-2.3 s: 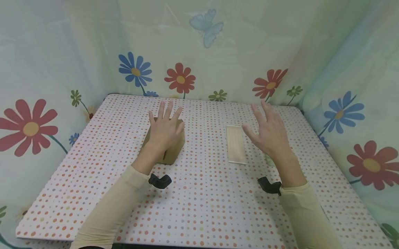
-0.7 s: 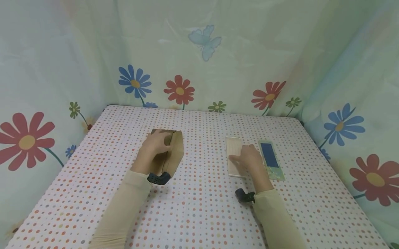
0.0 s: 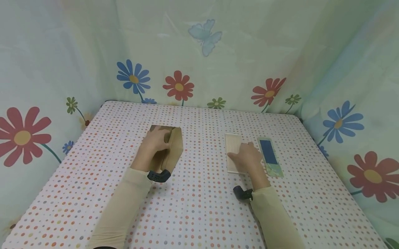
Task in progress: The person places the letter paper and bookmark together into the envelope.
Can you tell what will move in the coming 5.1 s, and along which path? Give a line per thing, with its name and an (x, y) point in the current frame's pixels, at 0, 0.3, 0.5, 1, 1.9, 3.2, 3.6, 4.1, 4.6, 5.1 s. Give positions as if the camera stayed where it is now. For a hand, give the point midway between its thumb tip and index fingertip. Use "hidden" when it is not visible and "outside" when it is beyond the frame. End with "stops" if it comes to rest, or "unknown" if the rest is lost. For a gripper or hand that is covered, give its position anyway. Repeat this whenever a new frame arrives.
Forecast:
folded cream letter paper: (234, 153) (234, 152) (234, 152) (234, 152) (232, 151) (230, 148) (225, 147) (221, 147) (217, 147) (210, 148)
right hand: (244, 151) (242, 151) (243, 150) (246, 147) (248, 145) (247, 140) (241, 139) (237, 140) (233, 140) (228, 142)

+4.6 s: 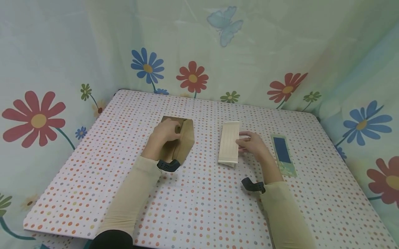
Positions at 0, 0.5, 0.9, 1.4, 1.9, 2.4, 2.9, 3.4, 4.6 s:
folded cream letter paper: (229, 142) (222, 144) (219, 144) (215, 144) (211, 145) (205, 148) (201, 151) (199, 151) (196, 149)
right hand: (246, 137) (240, 138) (236, 139) (232, 139) (228, 139) (222, 141) (217, 144) (215, 149) (205, 161)

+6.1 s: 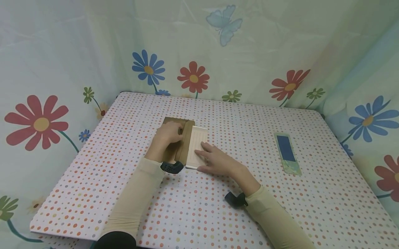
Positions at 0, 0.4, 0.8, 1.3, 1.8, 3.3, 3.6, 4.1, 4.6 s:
folded cream letter paper: hidden (196, 147) (196, 147) (195, 146) (195, 146) (190, 144) (189, 143) stops

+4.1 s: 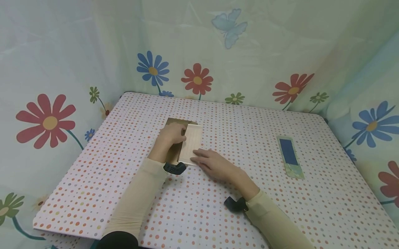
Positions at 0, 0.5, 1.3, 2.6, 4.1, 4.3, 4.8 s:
right hand: (204, 161) (203, 161) (203, 163) (201, 165) (196, 165) (195, 165) (197, 155)

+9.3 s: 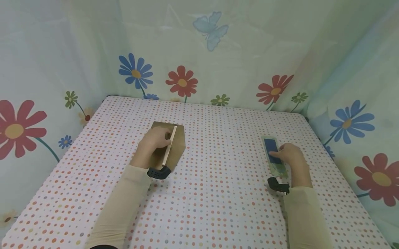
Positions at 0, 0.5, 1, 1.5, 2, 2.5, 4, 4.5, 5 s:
blue and green bookmark: (274, 156) (273, 155) (274, 155) (274, 154) (271, 153) (269, 153) (261, 149) (257, 148) (254, 146)
right hand: (285, 152) (284, 152) (285, 150) (287, 148) (287, 147) (286, 145) (278, 140) (275, 139) (273, 138)

